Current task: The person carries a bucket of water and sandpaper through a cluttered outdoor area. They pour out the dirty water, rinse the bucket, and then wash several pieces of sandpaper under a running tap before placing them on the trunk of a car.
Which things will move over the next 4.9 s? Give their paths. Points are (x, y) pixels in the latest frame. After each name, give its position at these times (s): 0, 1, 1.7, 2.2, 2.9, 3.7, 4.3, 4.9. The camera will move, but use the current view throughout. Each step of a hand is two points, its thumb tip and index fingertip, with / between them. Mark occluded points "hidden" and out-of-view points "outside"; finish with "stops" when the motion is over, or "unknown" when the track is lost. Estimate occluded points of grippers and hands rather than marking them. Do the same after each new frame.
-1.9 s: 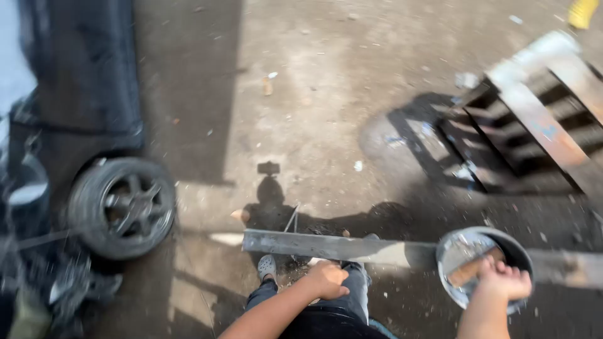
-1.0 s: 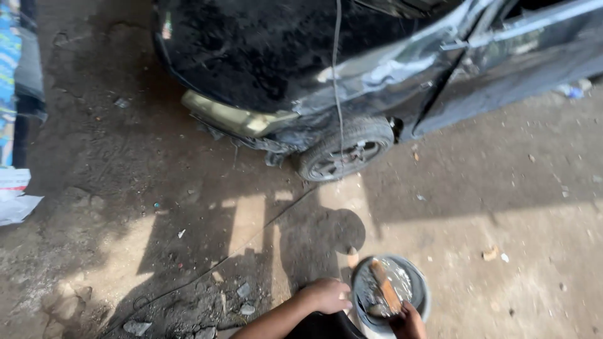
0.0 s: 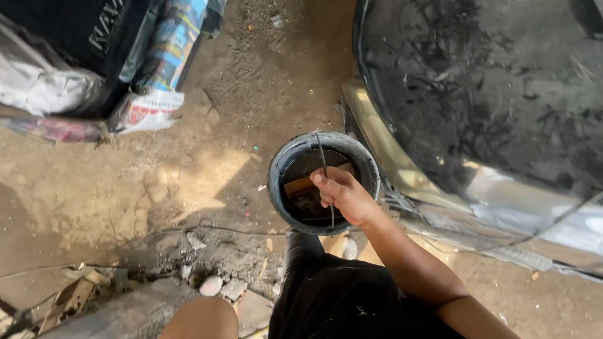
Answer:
grey plastic bucket with wire handle: (323, 183) outside outside outside outside outside outside outside
wooden block with tan sandpaper and rag: (311, 183) outside outside outside outside outside outside outside
left hand: (316, 322)/(330, 229) outside outside outside outside outside outside outside
right hand: (318, 176)/(314, 181) outside outside outside outside outside outside outside

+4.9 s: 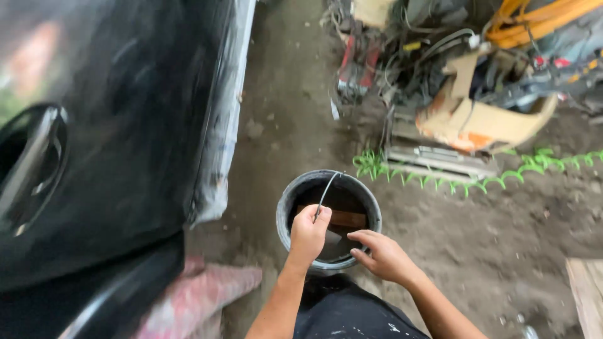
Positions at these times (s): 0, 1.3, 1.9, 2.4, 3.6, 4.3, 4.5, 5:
grey plastic bucket with wire handle: (329, 220) outside outside outside outside outside outside outside
wooden block with tan sandpaper and rag: (339, 218) outside outside outside outside outside outside outside
left hand: (328, 210)/(329, 214) outside outside outside outside outside outside outside
right hand: (353, 253)/(350, 235) outside outside outside outside outside outside outside

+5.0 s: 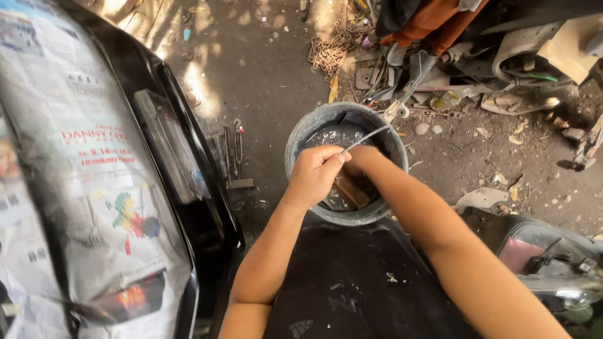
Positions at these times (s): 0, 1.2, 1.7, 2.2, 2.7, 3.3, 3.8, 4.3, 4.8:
grey plastic bucket with wire handle: (346, 164) (338, 93) (480, 149) outside outside outside outside outside outside
wooden block with tan sandpaper and rag: (348, 187) (321, 70) (473, 119) outside outside outside outside outside outside
left hand: (341, 158)/(347, 159) (344, 94)/(349, 101) (496, 160)/(493, 166) outside outside outside outside outside outside
right hand: (350, 167)/(344, 163) (341, 108)/(345, 110) (426, 153)/(427, 155) (511, 183)/(506, 182) outside outside outside outside outside

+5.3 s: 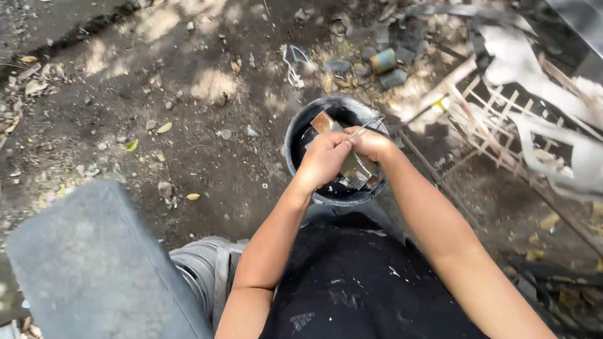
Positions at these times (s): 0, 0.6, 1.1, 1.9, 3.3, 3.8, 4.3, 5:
grey plastic bucket with wire handle: (338, 151) outside outside outside outside outside outside outside
wooden block with tan sandpaper and rag: (349, 158) outside outside outside outside outside outside outside
left hand: (348, 146)/(355, 147) outside outside outside outside outside outside outside
right hand: (338, 147)/(335, 146) outside outside outside outside outside outside outside

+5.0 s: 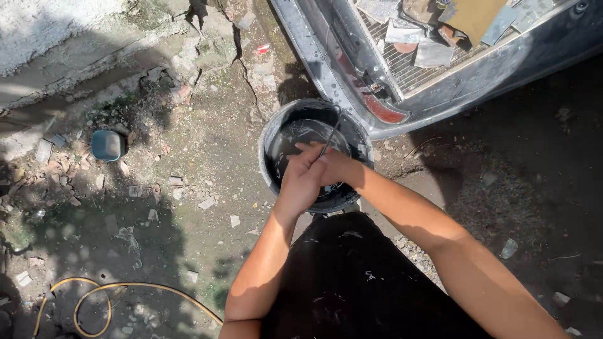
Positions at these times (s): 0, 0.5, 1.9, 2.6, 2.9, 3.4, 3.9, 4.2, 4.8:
grey plastic bucket with wire handle: (316, 155) (336, 156) (316, 156) (330, 158) (322, 159) (296, 159) (295, 165) (307, 182) (244, 223)
dark grey sandpaper pieces: hidden hidden hidden hidden hidden (388, 78) (404, 46) (404, 46) hidden
left hand: (325, 158)/(336, 151) (330, 156)/(339, 146) (313, 151)/(316, 145) (336, 151)/(338, 146) (324, 148)/(328, 147) (299, 149)/(300, 143) (299, 156)/(306, 150) (301, 166)/(308, 164) (236, 212)/(234, 209)
right hand: (300, 180)/(291, 162) (312, 159)/(311, 155) (306, 183)/(299, 171) (326, 197)/(322, 188) (331, 199)/(322, 195) (385, 61)/(390, 4) (299, 173)/(294, 167) (314, 186)/(308, 182) (286, 239)/(274, 233)

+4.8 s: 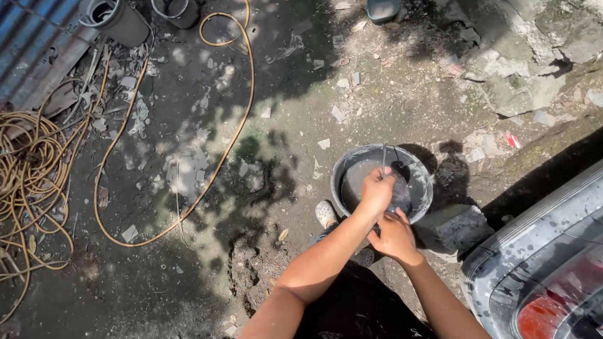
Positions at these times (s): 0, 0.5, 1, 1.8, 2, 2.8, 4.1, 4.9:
grey plastic bucket with wire handle: (382, 186) (274, 117) outside outside outside outside outside outside
left hand: (395, 178)/(394, 173) (288, 84)/(284, 82) outside (188, 1)/(191, 12) outside/(177, 5) outside outside outside
right hand: (372, 232)/(374, 217) (302, 133)/(304, 136) outside outside outside outside outside outside

